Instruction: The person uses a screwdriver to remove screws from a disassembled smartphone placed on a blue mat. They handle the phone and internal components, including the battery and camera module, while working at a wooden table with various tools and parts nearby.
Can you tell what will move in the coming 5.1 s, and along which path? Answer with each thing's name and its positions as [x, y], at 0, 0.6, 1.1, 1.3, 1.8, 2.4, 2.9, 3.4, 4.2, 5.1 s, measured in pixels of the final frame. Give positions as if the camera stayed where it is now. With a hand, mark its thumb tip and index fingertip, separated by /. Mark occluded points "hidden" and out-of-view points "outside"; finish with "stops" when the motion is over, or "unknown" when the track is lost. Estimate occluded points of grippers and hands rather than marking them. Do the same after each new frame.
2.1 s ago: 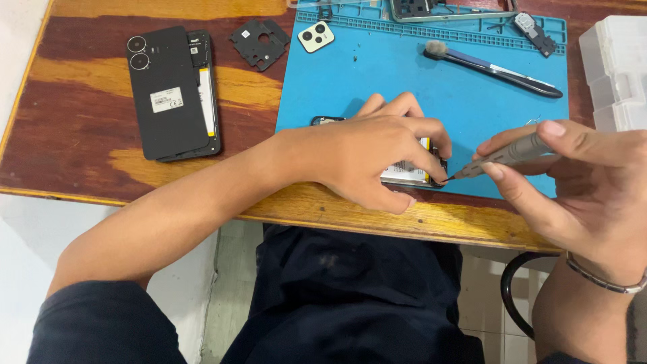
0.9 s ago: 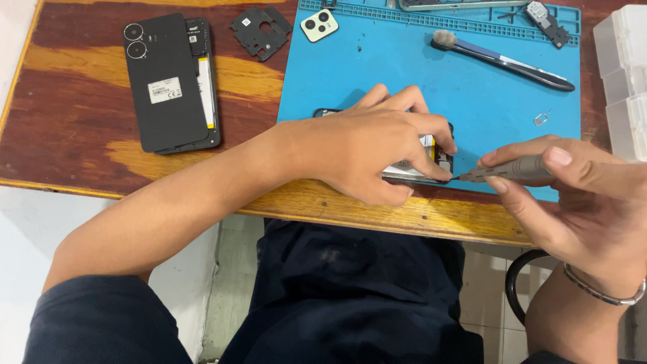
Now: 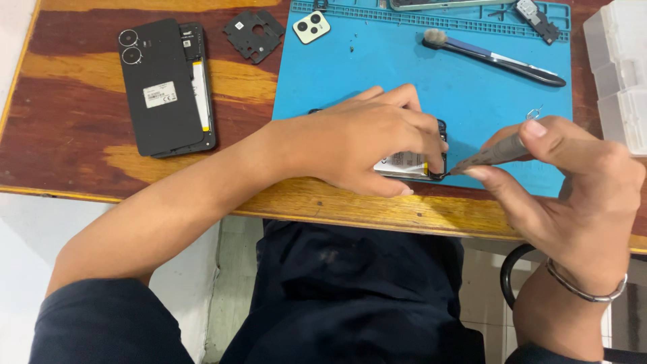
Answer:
silver precision screwdriver: [495, 154] [496, 158] [500, 158] [501, 157] [505, 159] [514, 166] [508, 159] outside outside outside
left hand: [396, 199]/[436, 174] [414, 189]/[432, 173] [415, 185]/[435, 173] [415, 188]/[437, 175] [416, 193]/[440, 177] [347, 13]/outside [358, 10]/[347, 2] [403, 0]/[384, 20] [427, 42]/[405, 71] [406, 7]/[404, 47]
right hand: [475, 168]/[519, 106] [489, 185]/[538, 128] [486, 189]/[556, 140] [484, 192]/[550, 140] [488, 190]/[551, 133] [481, 193]/[573, 143] [482, 183]/[542, 133] unknown

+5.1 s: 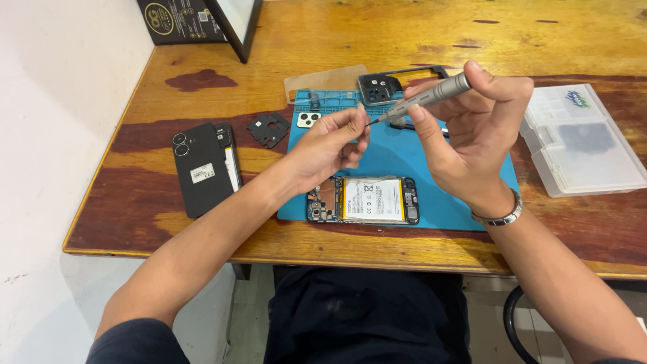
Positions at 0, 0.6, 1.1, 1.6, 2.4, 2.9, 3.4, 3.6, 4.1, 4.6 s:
silver precision screwdriver: [423, 99] [423, 100] [454, 146] [445, 160] [418, 170] [422, 170] [428, 169] [429, 165] [425, 170] [422, 73]
left hand: [361, 112]/[366, 133] [367, 113]/[370, 136] [403, 188]/[403, 182] [406, 200]/[400, 197] [394, 181]/[401, 191] [393, 180]/[403, 190] [358, 109]/[376, 126] [347, 90]/[367, 118] [346, 91]/[354, 113] [279, 130]/[275, 114]
right hand: [415, 108]/[466, 73] [414, 108]/[463, 72] [447, 154]/[488, 126] [438, 173]/[469, 139] [428, 192]/[435, 158] [430, 188]/[440, 158] [435, 186]/[446, 155] [435, 190]/[449, 154] [421, 196]/[434, 146] [421, 92]/[425, 35]

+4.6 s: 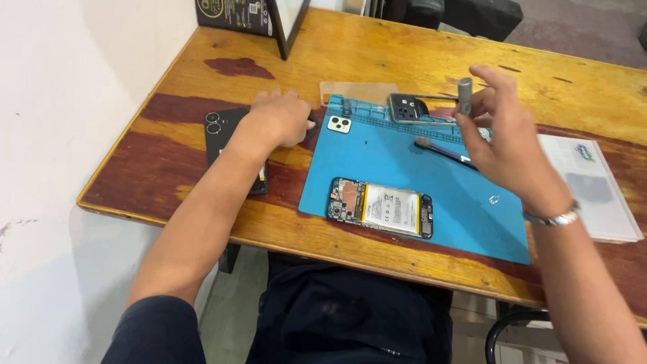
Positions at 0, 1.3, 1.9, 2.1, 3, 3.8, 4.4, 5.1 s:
silver precision screwdriver: [464, 99] [488, 114] [486, 119] [475, 129] [472, 122] [445, 196] [446, 179] [465, 138]
phone midframe with black camera section: [431, 109] [431, 109] [431, 109] [431, 109] [430, 108] [396, 204] [390, 206] [393, 190]
small black motherboard cover plate: [309, 120] [324, 90] [304, 86] [299, 104] [310, 107] stops
left hand: [307, 130]/[304, 114] [313, 75]/[316, 70] [292, 73]/[294, 70] [286, 87]/[293, 73] [318, 97]/[305, 78] [352, 233]/[381, 177] [342, 236]/[372, 179] [357, 213]/[363, 174]
right hand: [458, 116]/[475, 66] [476, 113]/[479, 125] [467, 116]/[480, 124] [455, 133]/[475, 141] [459, 130]/[465, 121] [424, 220]/[440, 223] [433, 196]/[428, 194] [452, 138]/[440, 136]

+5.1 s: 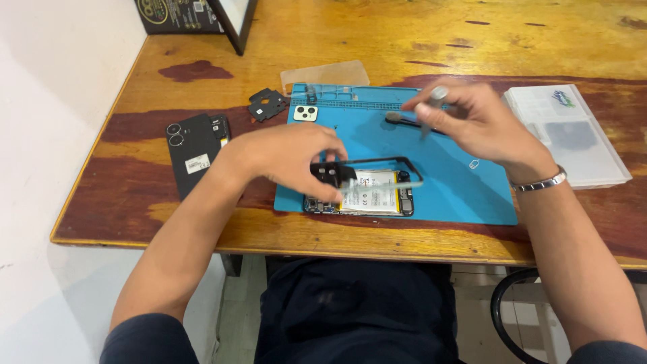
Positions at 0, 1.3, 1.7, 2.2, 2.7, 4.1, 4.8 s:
silver precision screwdriver: [432, 110] [414, 129] [412, 133] [418, 134] [419, 133] [403, 143] [408, 141]
phone midframe with black camera section: [366, 175] [365, 189] [365, 190] [365, 189] [367, 188] [357, 191] [357, 191]
left hand: [334, 205]/[337, 163] [332, 222]/[355, 164] [353, 228]/[383, 166] [354, 211]/[367, 162] [356, 211]/[367, 163] [394, 152]/[398, 102] [385, 143]/[375, 159]
right hand: [418, 113]/[408, 112] [409, 130]/[428, 97] [405, 136]/[426, 103] [406, 143]/[438, 109] [405, 132]/[440, 107] [400, 156]/[417, 141] [400, 154]/[425, 132]

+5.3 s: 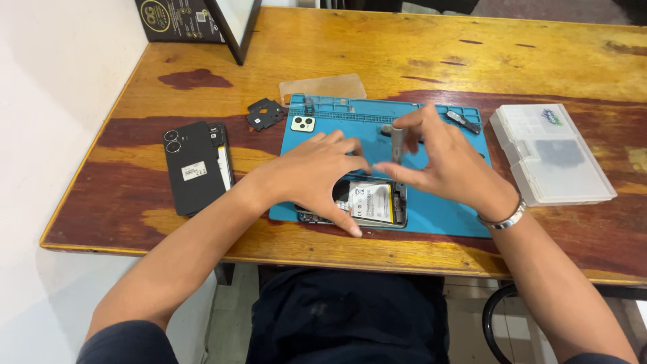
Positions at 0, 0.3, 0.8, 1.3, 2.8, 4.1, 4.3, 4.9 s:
silver precision screwdriver: [396, 150] [413, 128] [413, 139] [404, 151] [402, 162] [406, 138] [419, 125] [416, 127]
phone midframe with black camera section: [353, 200] [352, 192] [324, 159] [324, 161] [323, 162] [322, 161] [331, 177] [358, 203]
left hand: [352, 239]/[365, 173] [359, 223]/[361, 170] [336, 185]/[323, 138] [335, 187]/[324, 140] [336, 187]/[322, 142] [334, 187]/[323, 140] [336, 205]/[341, 153] [366, 240]/[367, 181]
right hand: [381, 170]/[402, 117] [410, 132]/[424, 93] [410, 138]/[408, 130] [398, 152]/[397, 147] [394, 171]/[395, 169] [398, 150]/[400, 146] [408, 131]/[406, 125] [401, 136]/[403, 123]

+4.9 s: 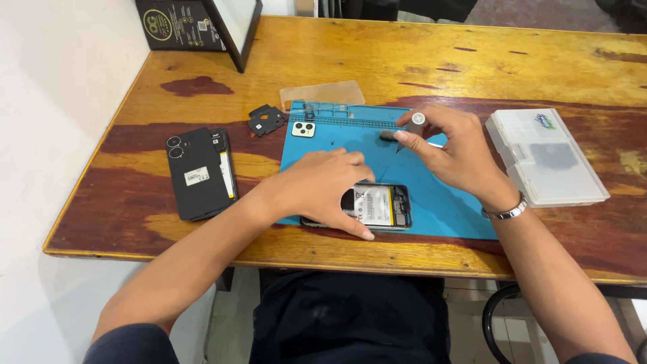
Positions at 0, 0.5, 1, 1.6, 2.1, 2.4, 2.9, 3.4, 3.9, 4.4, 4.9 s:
silver precision screwdriver: [411, 129] [408, 127] [422, 116] [391, 193] [391, 187] [386, 195] [364, 220] [365, 225] [363, 219] [360, 220] [358, 221]
phone midframe with black camera section: [356, 205] [354, 205] [354, 205] [360, 206] [357, 194] [351, 200] [349, 205] [347, 201] [347, 194] stops
left hand: [364, 241]/[364, 183] [377, 174]/[374, 163] [344, 151]/[336, 147] [306, 229]/[321, 178] [312, 222]/[320, 179] [301, 228]/[312, 179] [302, 238]/[312, 178] [311, 228]/[315, 174] [311, 220]/[313, 169] stops
right hand: [397, 138]/[399, 125] [404, 127]/[405, 122] [409, 126]/[411, 124] [373, 242]/[367, 183] [374, 218]/[371, 175] [373, 241]/[354, 195] [357, 258]/[337, 213] [353, 253]/[336, 215] [351, 248]/[335, 210] stops

